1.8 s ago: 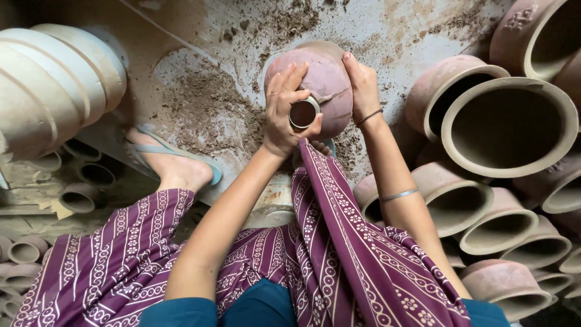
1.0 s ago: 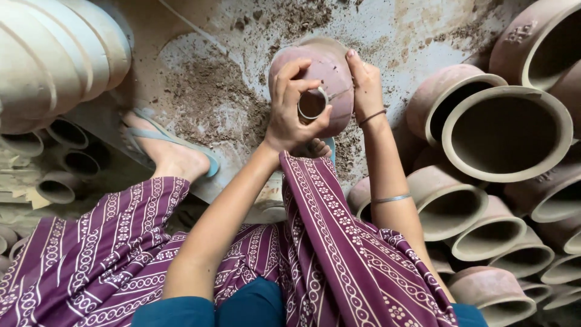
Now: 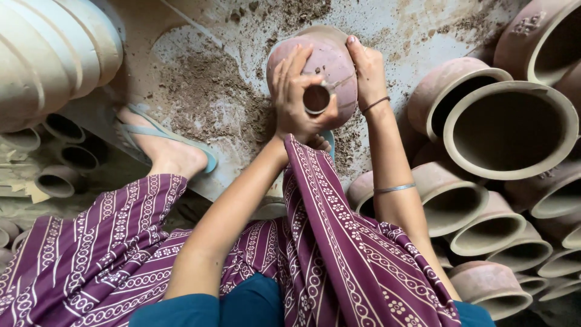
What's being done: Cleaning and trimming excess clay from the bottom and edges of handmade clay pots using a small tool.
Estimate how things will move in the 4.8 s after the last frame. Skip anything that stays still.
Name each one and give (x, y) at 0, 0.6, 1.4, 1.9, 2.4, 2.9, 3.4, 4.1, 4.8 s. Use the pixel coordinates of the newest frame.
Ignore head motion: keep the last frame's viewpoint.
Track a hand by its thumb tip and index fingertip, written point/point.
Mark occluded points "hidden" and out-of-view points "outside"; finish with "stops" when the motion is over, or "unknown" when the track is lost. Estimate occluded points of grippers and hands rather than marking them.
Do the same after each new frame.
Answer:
pinkish clay pot: (314, 78) (312, 82) (316, 88) (297, 66) (303, 68) (313, 73) (316, 74) (319, 80) (322, 76)
metal ring scraping tool: (316, 98) (308, 106) (256, 56) (236, 29) (246, 76) (291, 97) (255, 71) hidden hidden
left hand: (335, 96)/(319, 81) (323, 108)/(314, 88) (286, 56)/(277, 42) (218, 31)/(236, 21) (251, 76)/(256, 58) (307, 100)/(296, 77) (280, 79)/(254, 47) (347, 70)/(356, 38) (292, 67)/(300, 66)
right hand: (354, 39)/(344, 61) (354, 46)/(337, 64) (367, 71)/(343, 78) (316, 74)/(307, 92) (322, 58)/(321, 86) (333, 70)/(322, 65) (363, 62)/(336, 56) (368, 68)/(341, 61) (375, 66)/(335, 56)

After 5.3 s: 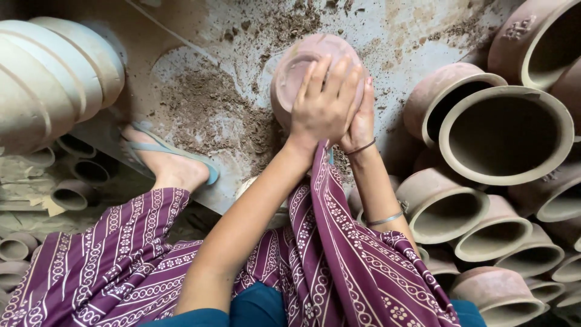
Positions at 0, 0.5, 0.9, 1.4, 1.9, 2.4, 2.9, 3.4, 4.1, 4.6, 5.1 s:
pinkish clay pot: (318, 84) (306, 98) (299, 114) (323, 76) (321, 73) (313, 81) (300, 91) (297, 89) (290, 104) (294, 90) (291, 90)
metal ring scraping tool: hidden hidden hidden hidden hidden hidden hidden hidden hidden (295, 117) (304, 92)
left hand: (358, 90)/(358, 63) (309, 38)/(312, 41) (290, 75)/(306, 55) (321, 110)/(334, 86) (345, 80)/(351, 49) (320, 45)/(328, 28) (310, 114)/(318, 90) (330, 92)/(329, 65) (246, 55)/(242, 31) (315, 120)/(289, 90) (322, 92)/(295, 70)
right hand: (374, 79)/(345, 65) (334, 102)/(321, 102) (345, 95)/(317, 90) (376, 73)/(340, 60) (376, 65)/(341, 52) (363, 87)/(337, 71) (349, 76)/(318, 74) (347, 70)/(317, 67) (327, 82)/(306, 88) (341, 74)/(314, 71) (338, 73)/(309, 79)

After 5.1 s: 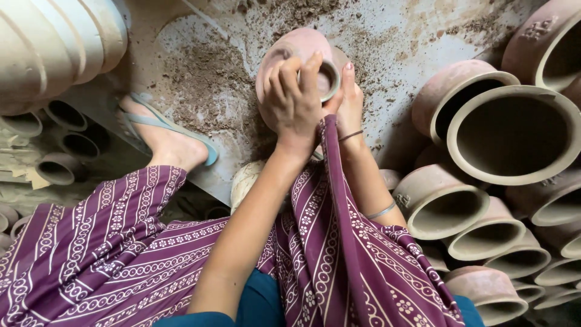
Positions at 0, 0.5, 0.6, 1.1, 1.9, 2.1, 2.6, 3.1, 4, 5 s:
pinkish clay pot: (303, 77) (307, 77) (311, 76) (312, 79) (308, 78) (307, 80) (312, 79) (311, 81) (312, 85) (349, 110)
metal ring scraping tool: (321, 80) (302, 89) (287, 103) (303, 53) (266, 68) (269, 76) (281, 88) (292, 83) (287, 78) (226, 65)
left hand: (340, 82)/(315, 55) (318, 98)/(299, 65) (299, 109)/(285, 82) (319, 68)/(322, 32) (281, 76)/(259, 52) (284, 85)/(256, 62) (297, 95)/(273, 69) (308, 91)/(290, 64) (301, 86)/(282, 58) (235, 64)/(222, 47)
right hand: (355, 64)/(323, 67) (358, 61)/(328, 57) (362, 61)/(331, 55) (360, 64)/(332, 56) (360, 63)/(334, 56) (360, 64)/(335, 56) (361, 64)/(334, 57) (361, 65)/(335, 59) (363, 68)/(335, 64) (362, 130)/(349, 112)

